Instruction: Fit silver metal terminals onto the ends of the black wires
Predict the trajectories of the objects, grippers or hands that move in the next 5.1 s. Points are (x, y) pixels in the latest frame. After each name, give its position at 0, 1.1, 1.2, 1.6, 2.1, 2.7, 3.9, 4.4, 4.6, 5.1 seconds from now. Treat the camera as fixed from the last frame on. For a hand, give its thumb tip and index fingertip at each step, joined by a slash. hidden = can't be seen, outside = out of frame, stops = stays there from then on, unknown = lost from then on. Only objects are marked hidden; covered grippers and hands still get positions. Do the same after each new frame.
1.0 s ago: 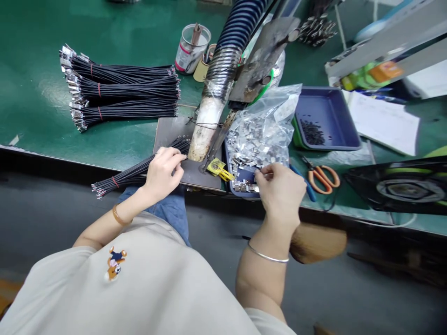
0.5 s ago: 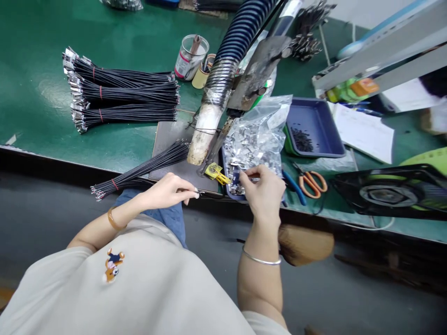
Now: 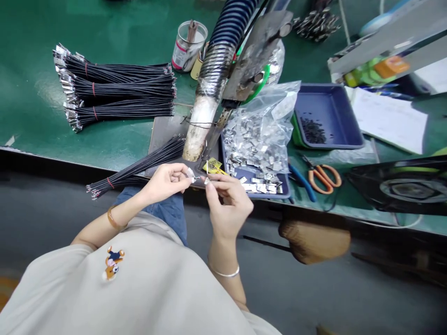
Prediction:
silver metal terminal: (207, 181) (200, 180) (201, 179) (194, 183) (197, 178) (201, 176) (200, 173) (200, 181) (198, 182) (198, 175)
left hand: (196, 183)/(189, 183) (194, 186)/(194, 191) (193, 186)/(194, 191) (202, 187)/(190, 193) (198, 182)/(193, 185) (195, 179)/(196, 182) (196, 176)/(196, 181) (195, 183)/(193, 186) (196, 182)/(194, 188) (196, 176)/(194, 183)
right hand: (209, 183)/(208, 188) (201, 186)/(197, 185) (201, 187)/(195, 186) (198, 184)/(197, 188) (206, 186)/(203, 185) (202, 184)/(201, 184) (200, 179)/(201, 185) (207, 177)/(211, 183) (206, 178)/(211, 184) (214, 184)/(216, 183)

